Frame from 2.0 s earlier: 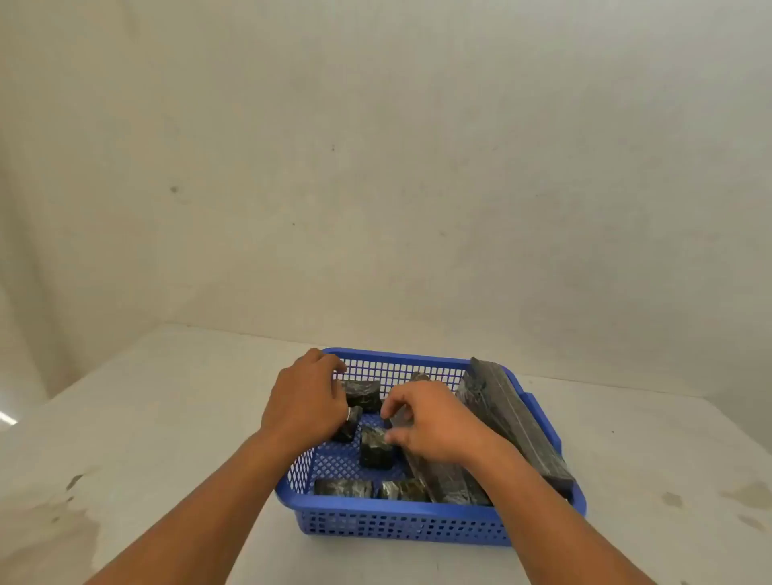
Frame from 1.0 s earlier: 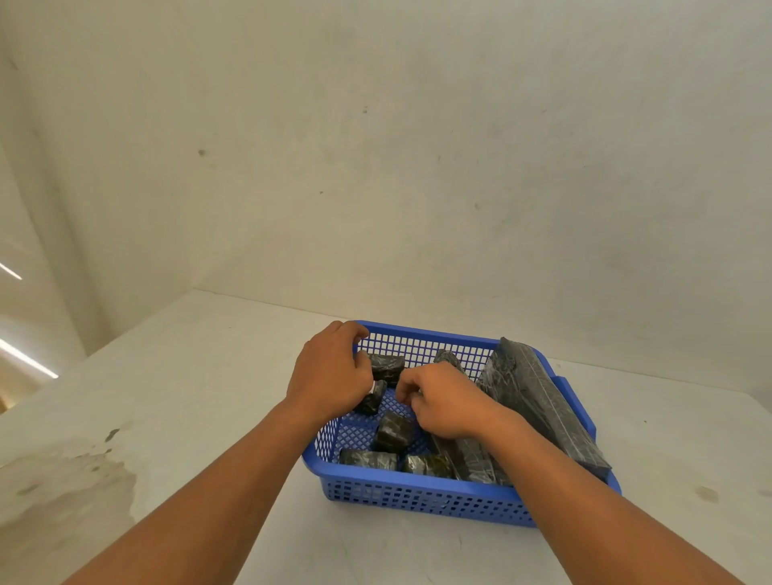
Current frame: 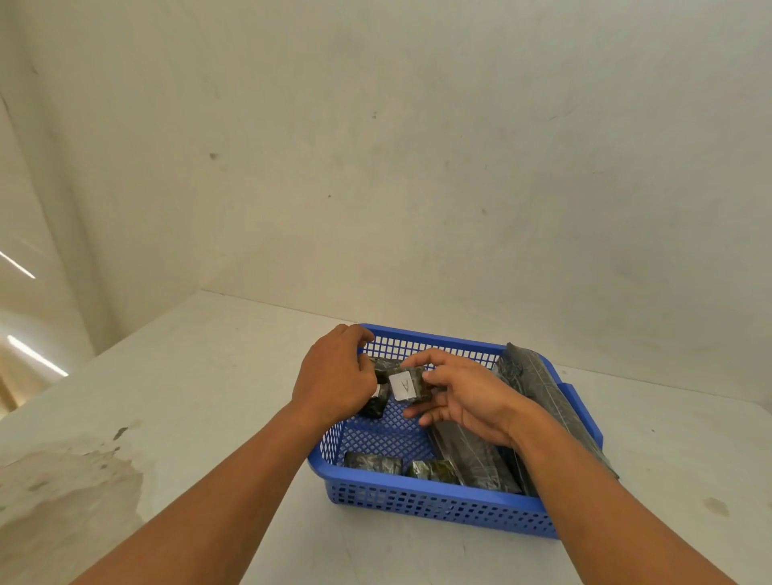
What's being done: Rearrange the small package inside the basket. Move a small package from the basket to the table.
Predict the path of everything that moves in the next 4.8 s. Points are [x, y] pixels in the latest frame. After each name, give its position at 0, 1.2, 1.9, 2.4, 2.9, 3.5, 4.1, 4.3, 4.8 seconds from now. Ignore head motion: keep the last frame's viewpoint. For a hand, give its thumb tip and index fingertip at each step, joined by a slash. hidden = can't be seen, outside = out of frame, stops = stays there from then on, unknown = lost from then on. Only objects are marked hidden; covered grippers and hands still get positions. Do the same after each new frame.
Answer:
small black cube package labeled A: [410, 385] [360, 425] [366, 429] stops
small crinkled olive package labeled A: [459, 367] [459, 367] [536, 361] [591, 357] [659, 472] [642, 491] stops
left hand: [366, 351]/[370, 331] [343, 347]/[350, 316] [376, 366]/[383, 358] [382, 376]/[383, 363] [498, 494]/[485, 490] [501, 500]/[492, 492] [376, 428]/[366, 369] [373, 384]/[361, 342] [364, 384]/[356, 345]
right hand: [425, 375]/[401, 370] [369, 411]/[365, 404] [456, 378]/[448, 352] [599, 345]/[585, 325] [618, 478]/[645, 444] [631, 453]/[632, 428] [449, 430]/[450, 410] [446, 439]/[449, 415] [421, 474]/[413, 448]

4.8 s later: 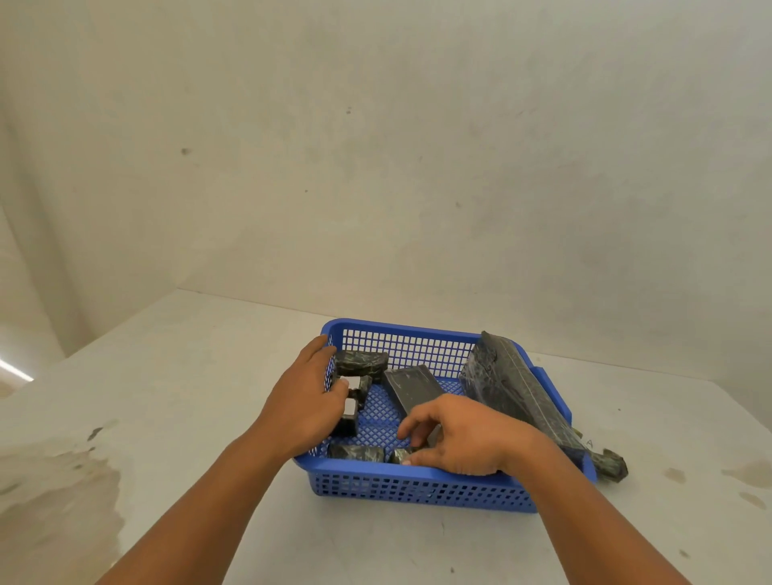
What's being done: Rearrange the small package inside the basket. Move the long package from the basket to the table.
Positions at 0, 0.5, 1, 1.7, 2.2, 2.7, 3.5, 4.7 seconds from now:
small olive-black cube package labeled A: [405, 457] [409, 449] [394, 419] [381, 414] stops
long flat black package labeled B: [421, 397] [421, 397] [421, 397] [421, 397] [421, 397] [421, 397] [429, 405] [253, 349]
left hand: [343, 373]/[335, 336] [343, 378]/[336, 336] [335, 366]/[335, 336] [333, 368]/[334, 337] [331, 364]/[334, 338] [333, 364]/[336, 336] [343, 370]/[339, 339] [278, 319]/[256, 310]
right hand: [400, 456]/[393, 433] [399, 423]/[394, 418] [406, 395]/[399, 395] [375, 455]/[359, 438] [384, 433]/[361, 428] [371, 432]/[350, 433] [419, 445]/[439, 399] [398, 369]/[391, 364]

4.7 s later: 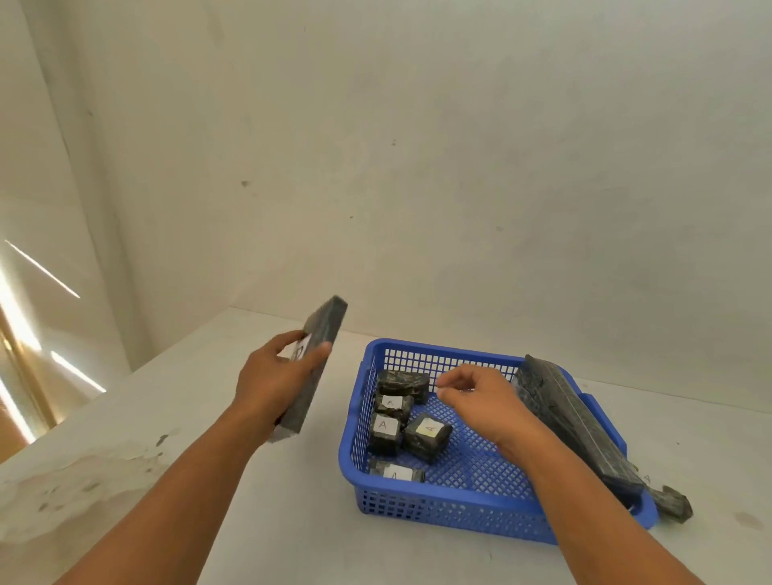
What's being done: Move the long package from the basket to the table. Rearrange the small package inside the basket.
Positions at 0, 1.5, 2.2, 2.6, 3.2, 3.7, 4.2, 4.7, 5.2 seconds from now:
small oblong dark package labeled A: [403, 385] [403, 380] [407, 383] [402, 384] [405, 377] [406, 375] [419, 384] stops
long flat black package labeled B: [309, 367] [285, 410] stops
left hand: [329, 339]/[308, 329] [383, 429]/[373, 411] [379, 424]/[366, 404] unknown
right hand: [442, 390]/[435, 385] [426, 386]/[428, 383] [425, 369]/[428, 385] [419, 374]/[425, 391] [424, 376]/[429, 392] [420, 380]/[429, 393] [425, 428]/[418, 403] [423, 444]/[426, 417] [429, 443]/[434, 424]

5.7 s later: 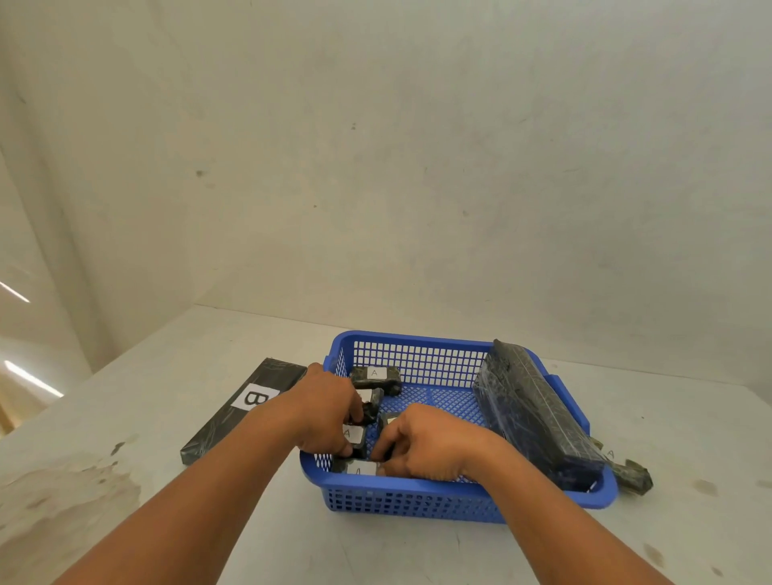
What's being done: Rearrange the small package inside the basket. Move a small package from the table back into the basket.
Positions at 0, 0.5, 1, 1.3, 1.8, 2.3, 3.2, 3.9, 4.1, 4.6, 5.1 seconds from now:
small dark wrapped package labeled A: [369, 402] [369, 402] [369, 402] [369, 402] [362, 402] [363, 404] hidden [382, 422] stops
small olive-black cube package labeled A: [388, 423] [396, 432] [379, 444] [388, 442] stops
small crinkled olive package labeled A: [628, 475] [628, 475] [628, 475] [628, 475] [628, 475] [628, 475] hidden [611, 456] [615, 444] [559, 328] [402, 400]
left hand: [356, 444]/[363, 405] [355, 444]/[359, 412] [356, 446]/[360, 415] [354, 433]/[368, 403] [342, 408]/[356, 362] [342, 407]/[357, 359] [368, 404]/[384, 360] [465, 413]/[469, 377] [439, 396]/[446, 363] [366, 368]/[379, 342] [357, 385]/[374, 356]
right hand: [382, 467]/[369, 457] [407, 415]/[400, 392] [383, 443]/[378, 426] [386, 417]/[385, 411] [371, 397]/[371, 387] [380, 391]/[364, 384] [438, 347]/[431, 342] [592, 468]/[592, 441] [596, 456]/[608, 431] [524, 342]/[562, 313] [415, 395]/[406, 394]

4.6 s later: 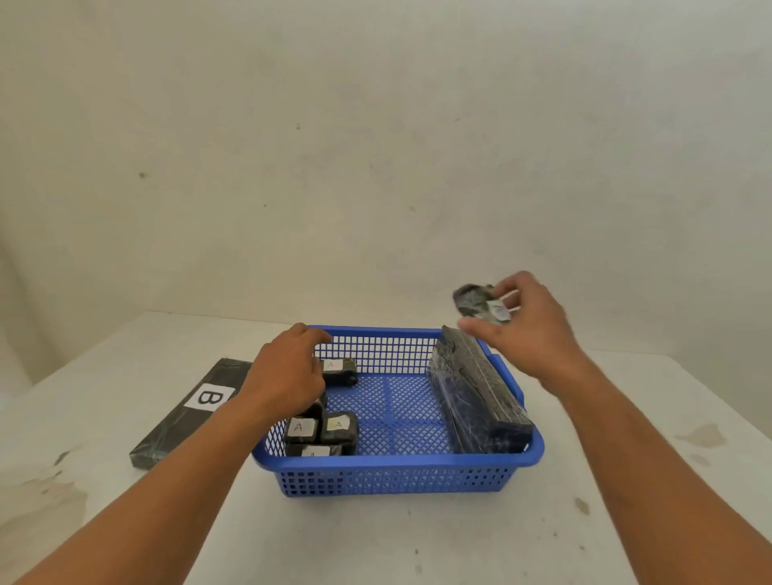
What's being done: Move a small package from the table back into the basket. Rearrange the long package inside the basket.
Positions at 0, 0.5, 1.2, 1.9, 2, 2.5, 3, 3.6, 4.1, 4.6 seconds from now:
small crinkled olive package labeled A: [481, 305] [355, 387] [346, 393] [357, 384] stops
large long black package labeled C: [478, 393] [478, 393] [478, 393] [452, 386] [441, 386] [447, 398] [468, 396] [463, 390] [446, 388] [446, 388]
left hand: [317, 358]/[329, 333] [310, 375]/[326, 347] [325, 394]/[325, 394] [405, 364]/[408, 350] [430, 370]/[428, 363] [447, 415]/[433, 409] [464, 429]/[452, 431] [390, 407]/[383, 391] [390, 416]/[383, 377] [330, 343]/[334, 326]
right hand: [457, 321]/[491, 293] [368, 381]/[360, 382] [344, 386]/[354, 374] [452, 373]/[459, 365] [444, 375]/[447, 361] [503, 385]/[493, 367] [467, 394]/[494, 363] [439, 412]/[423, 405] [442, 415]/[420, 396] [453, 379]/[445, 376]

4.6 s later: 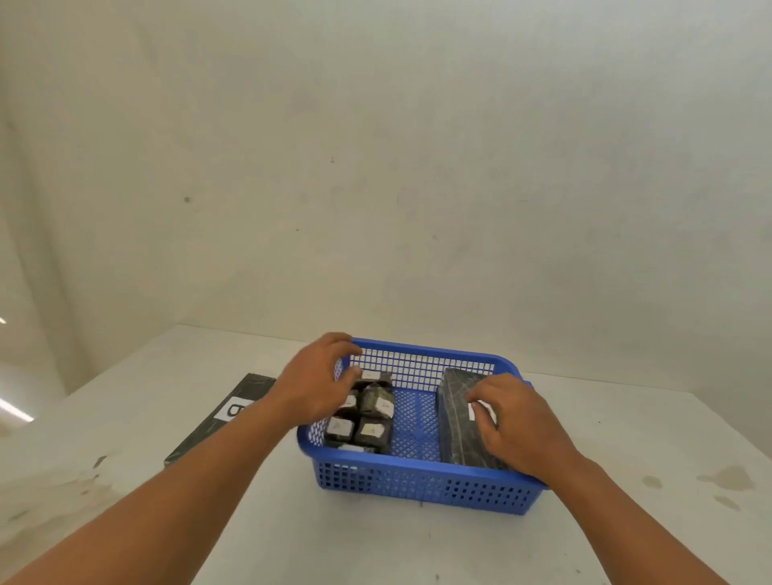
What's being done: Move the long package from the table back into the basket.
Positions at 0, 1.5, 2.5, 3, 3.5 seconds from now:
long flat black package labeled B: [224, 417] [434, 377] [413, 419] stops
left hand: [358, 363]/[361, 347] [394, 372]/[394, 351] [359, 412]/[361, 410] [361, 377]/[359, 364] [382, 425]/[354, 375]
right hand: [475, 404]/[467, 401] [440, 358]/[457, 353] [436, 416]/[436, 422] [417, 417]/[422, 396] [459, 419]/[472, 392]

